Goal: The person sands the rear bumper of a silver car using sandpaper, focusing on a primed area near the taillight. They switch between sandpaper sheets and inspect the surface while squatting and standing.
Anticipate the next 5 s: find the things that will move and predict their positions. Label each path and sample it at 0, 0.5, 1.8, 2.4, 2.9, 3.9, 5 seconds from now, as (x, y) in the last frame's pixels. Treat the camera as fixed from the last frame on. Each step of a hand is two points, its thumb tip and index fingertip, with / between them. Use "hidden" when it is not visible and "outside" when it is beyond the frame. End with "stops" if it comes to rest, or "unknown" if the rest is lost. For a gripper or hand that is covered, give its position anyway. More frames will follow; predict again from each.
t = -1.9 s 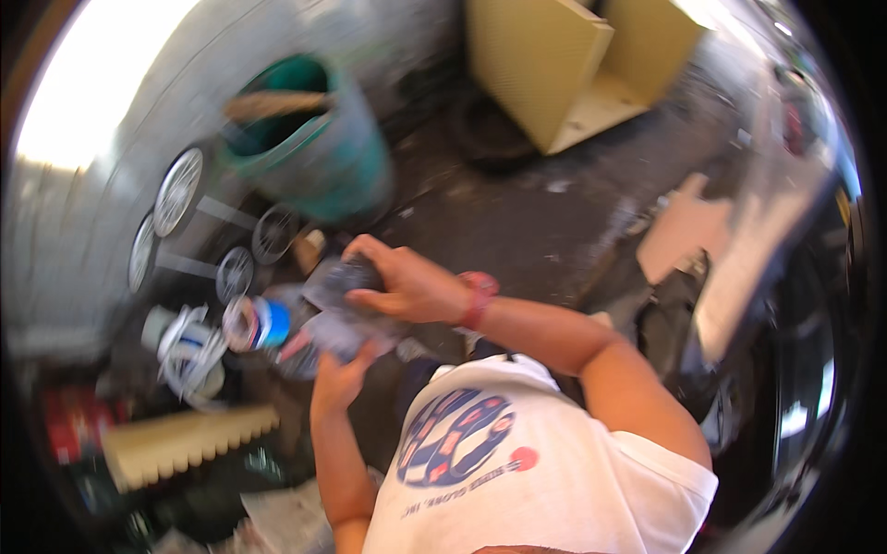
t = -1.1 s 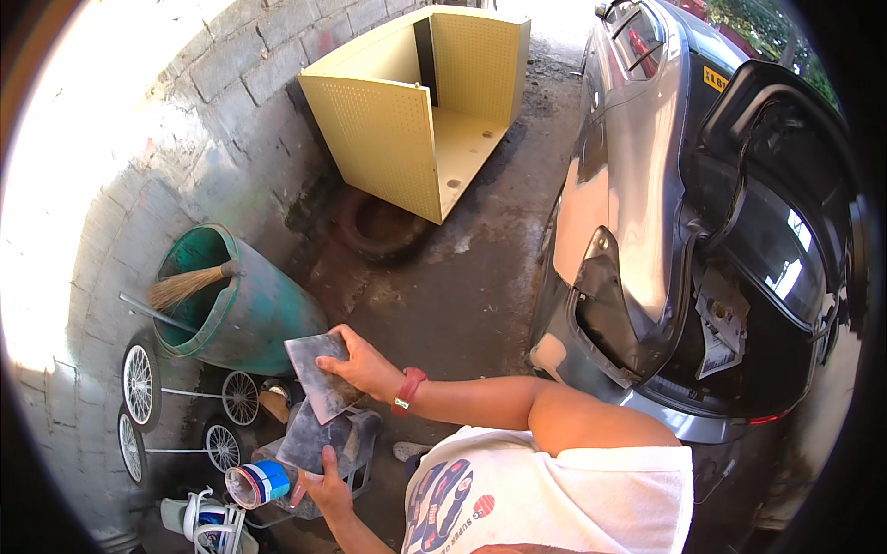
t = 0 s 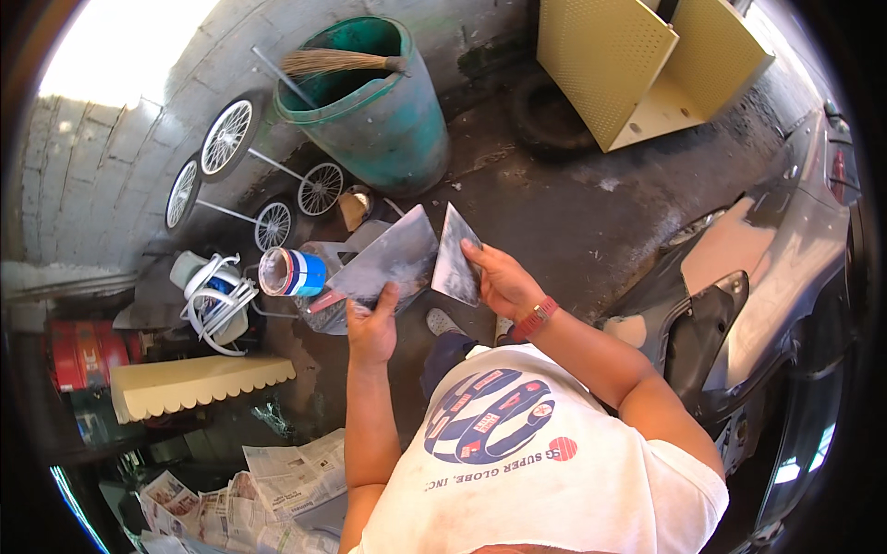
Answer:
light gray metal putty spreader: (388, 260) (394, 268) (407, 286) (385, 288) (352, 273) (377, 238) (383, 225)
dark stained metal putty spreader: (456, 258) (443, 237) (478, 252) (438, 236) (444, 197) (422, 269) (406, 278)
left hand: (393, 284)/(382, 261) (421, 279)/(417, 266) (407, 299)/(396, 278) (369, 293)/(362, 275) (347, 282)/(333, 267) (396, 262)/(400, 263) (372, 268)/(376, 245)
right hand: (461, 246)/(447, 248) (446, 223)/(456, 205) (478, 237)/(464, 215) (433, 252)/(437, 257) (436, 246)/(445, 208) (430, 261)/(428, 225) (447, 252)/(410, 234)

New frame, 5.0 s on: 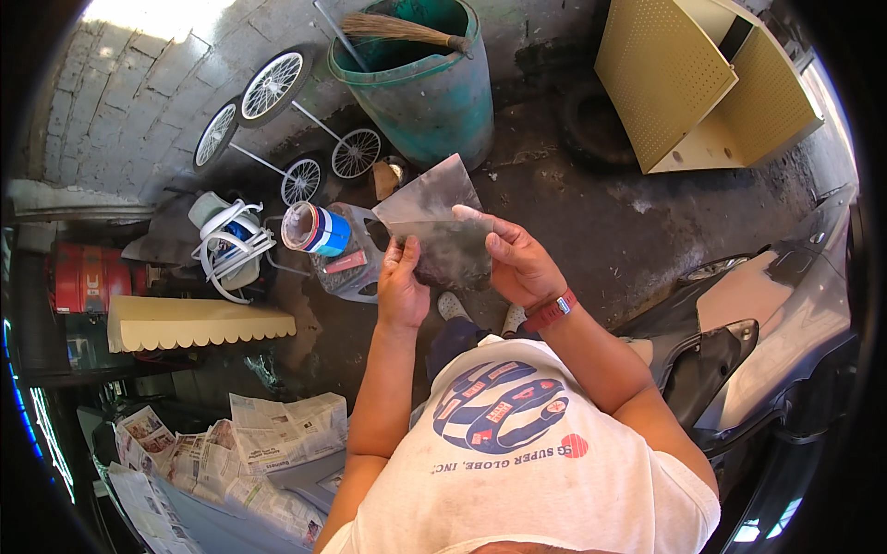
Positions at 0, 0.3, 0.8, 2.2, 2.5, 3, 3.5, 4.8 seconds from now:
light gray metal putty spreader: (428, 197) (426, 193) (427, 193) (415, 237) (435, 244) (428, 246) (458, 287) (437, 273)
dark stained metal putty spreader: (443, 253) (445, 256) (444, 257) (510, 202) (500, 192) (478, 203) (445, 237) (448, 244)
left hand: (410, 237)/(417, 216) (409, 238)/(415, 219) (407, 239)/(416, 220) (404, 244)/(397, 232) (436, 253)/(432, 231) (443, 249)/(443, 238) (449, 272)/(448, 252) (438, 259)/(438, 226)
right hand: (494, 236)/(457, 210) (499, 251)/(464, 226) (498, 252)/(468, 227) (521, 190)/(527, 183) (506, 184)/(509, 176) (490, 185)/(496, 173) (466, 226)/(467, 204) (459, 254)/(452, 230)

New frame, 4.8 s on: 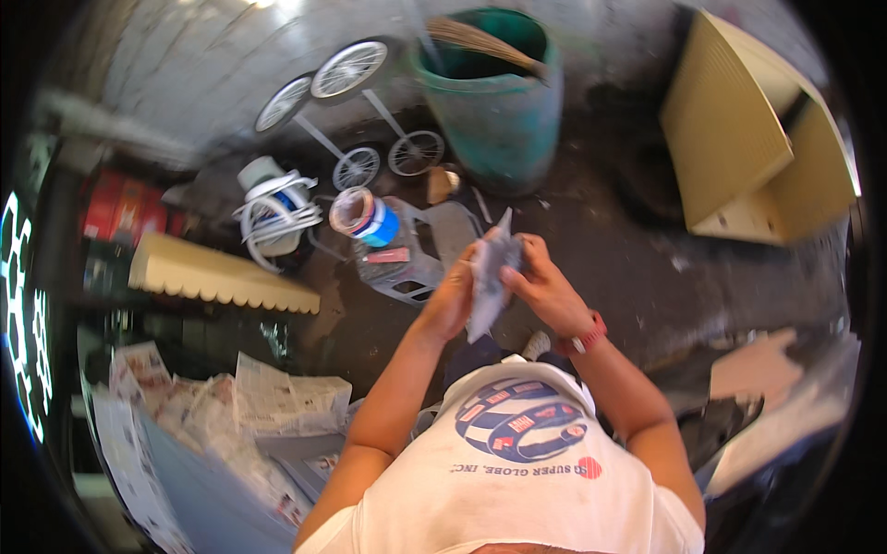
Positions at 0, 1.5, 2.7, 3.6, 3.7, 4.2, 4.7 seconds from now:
light gray metal putty spreader: (482, 284) (472, 275) (443, 249) (454, 255) (438, 249) (483, 274) (446, 271)
dark stained metal putty spreader: (499, 259) (520, 256) (526, 243) (523, 282) (521, 266) (544, 252) (508, 230)
left hand: (488, 270)/(493, 239) (473, 297)/(463, 273) (434, 258)/(431, 244) (439, 260)/(439, 248) (435, 255)/(431, 246) (474, 284)/(461, 258) (433, 278)/(426, 257)
right hand: (508, 270)/(504, 247) (535, 261)/(521, 236) (529, 232)/(533, 215) (530, 270)/(520, 257) (530, 281)/(516, 259) (544, 248)/(538, 243) (505, 257)/(505, 252)

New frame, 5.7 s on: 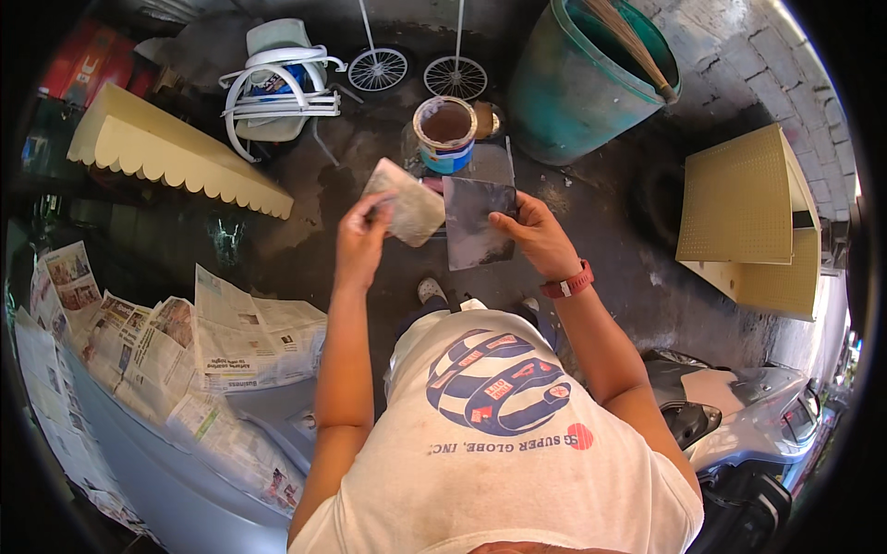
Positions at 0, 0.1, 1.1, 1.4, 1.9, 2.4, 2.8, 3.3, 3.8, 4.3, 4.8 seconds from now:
light gray metal putty spreader: (405, 202) (405, 198) (380, 195) (348, 185) (277, 179) (306, 201) (267, 178) (280, 171) (242, 164) (287, 145) (274, 132)
dark stained metal putty spreader: (480, 222) (471, 219) (471, 76) (437, 141) (374, 182) (350, 158) (339, 245) (295, 229) (303, 226) (295, 207) (288, 158)
left hand: (387, 204)/(383, 189) (398, 201)/(403, 195) (386, 204)/(366, 178) (334, 186)/(325, 167) (264, 186)/(258, 169) (289, 205)/(310, 202) (260, 186)/(262, 172) (287, 224)/(295, 199) (232, 175)/(229, 158) (276, 170)/(291, 173) (262, 172)/(287, 156)
right hand: (495, 218)/(487, 198) (479, 218)/(470, 203) (488, 94)/(487, 78) (442, 162)/(433, 124) (379, 184)/(391, 159) (357, 160)/(374, 149) (353, 222)/(360, 201) (293, 189)/(308, 185) (310, 212)/(327, 212) (304, 190)/(305, 183) (307, 162)/(315, 147)

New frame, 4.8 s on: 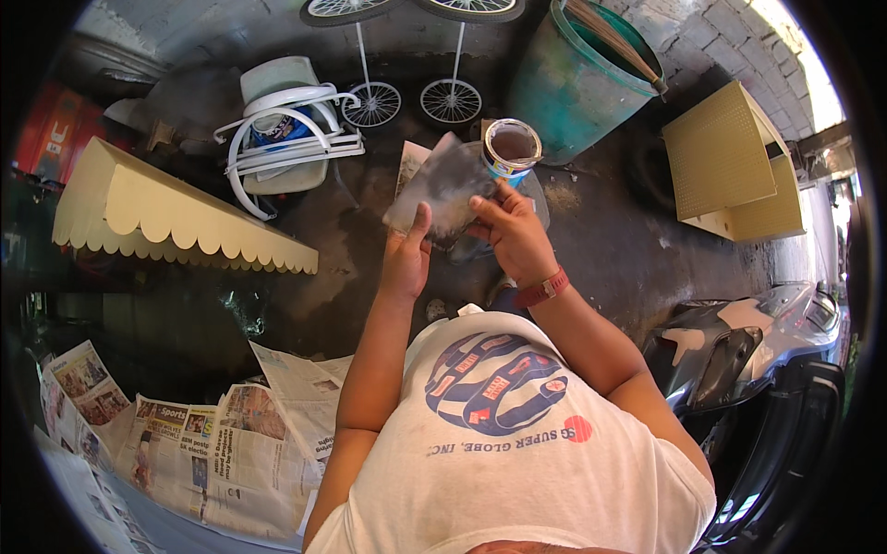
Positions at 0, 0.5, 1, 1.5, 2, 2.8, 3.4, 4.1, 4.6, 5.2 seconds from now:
light gray metal putty spreader: (413, 163) (377, 212) (421, 215) (380, 215) (419, 235) (454, 188) (432, 124) (472, 130) (471, 130) (504, 127)
dark stained metal putty spreader: (443, 190) (503, 176) (479, 193) (473, 247) (496, 241) (481, 144) (452, 113) (497, 125) (494, 125) (496, 100)
long putty stirring stick: hidden hidden hidden hidden hidden (541, 150) (523, 137) (519, 141) (522, 147) (552, 82)
left hand: (413, 208)/(425, 190) (370, 227)/(369, 206) (411, 226)/(427, 213) (383, 221)/(378, 213) (417, 242)/(399, 218) (435, 166)/(445, 168) (425, 110)/(437, 117) (470, 120)/(484, 125) (467, 118)/(480, 125) (497, 111)/(501, 114)
right hand: (482, 191)/(476, 177) (516, 182)/(523, 157) (493, 184)/(492, 173) (481, 228)/(472, 207) (499, 228)/(492, 207) (492, 155)/(490, 151) (522, 154)/(529, 154) (525, 157)/(522, 159) (547, 170)/(542, 172) (588, 136)/(585, 139)

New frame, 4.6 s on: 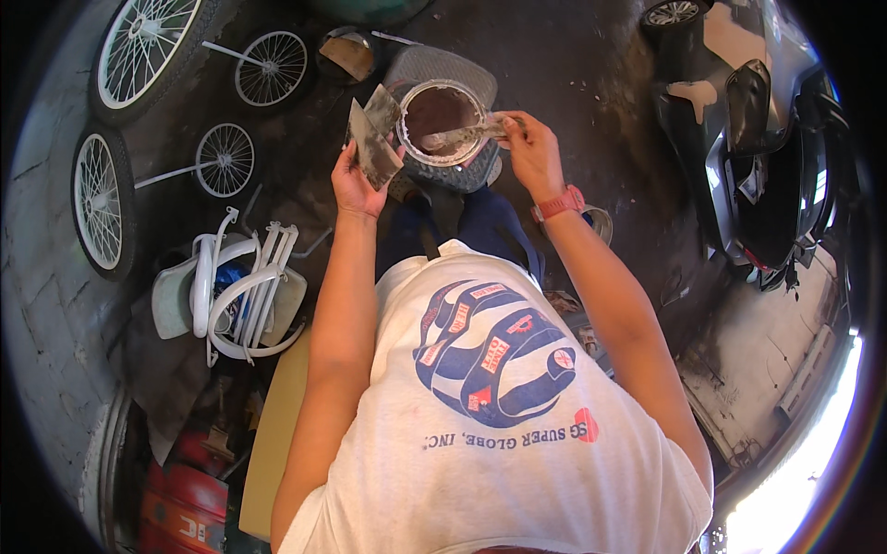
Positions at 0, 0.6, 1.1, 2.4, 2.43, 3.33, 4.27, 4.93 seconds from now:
light gray metal putty spreader: (371, 147) (405, 112) (402, 104) (331, 222) (333, 218) (425, 173) (578, 216) (582, 239)
dark stained metal putty spreader: (383, 108) (355, 91) (359, 93) (313, 181) (314, 179) (414, 132) (588, 176) (589, 198)
long putty stirring stick: (464, 134) (521, 157) (483, 167) (429, 137) (429, 137) hidden hidden hidden
red hardener tube: (478, 144) (478, 144) (478, 144) (472, 134) (472, 133) (661, 185) (691, 277) (672, 295)
left hand: (352, 143)/(368, 124) (379, 109)/(378, 94) (377, 100)/(380, 86) (310, 224)/(303, 207) (312, 220)/(305, 203) (403, 175)/(405, 149) (574, 219)/(568, 187) (582, 240)/(574, 204)
right hand: (506, 119)/(497, 117) (628, 214)/(613, 191) (560, 260)/(545, 249) (446, 150)/(470, 154) (445, 149)/(469, 152) (627, 188)/(621, 161) (663, 256)/(650, 257) (658, 259)/(640, 259)

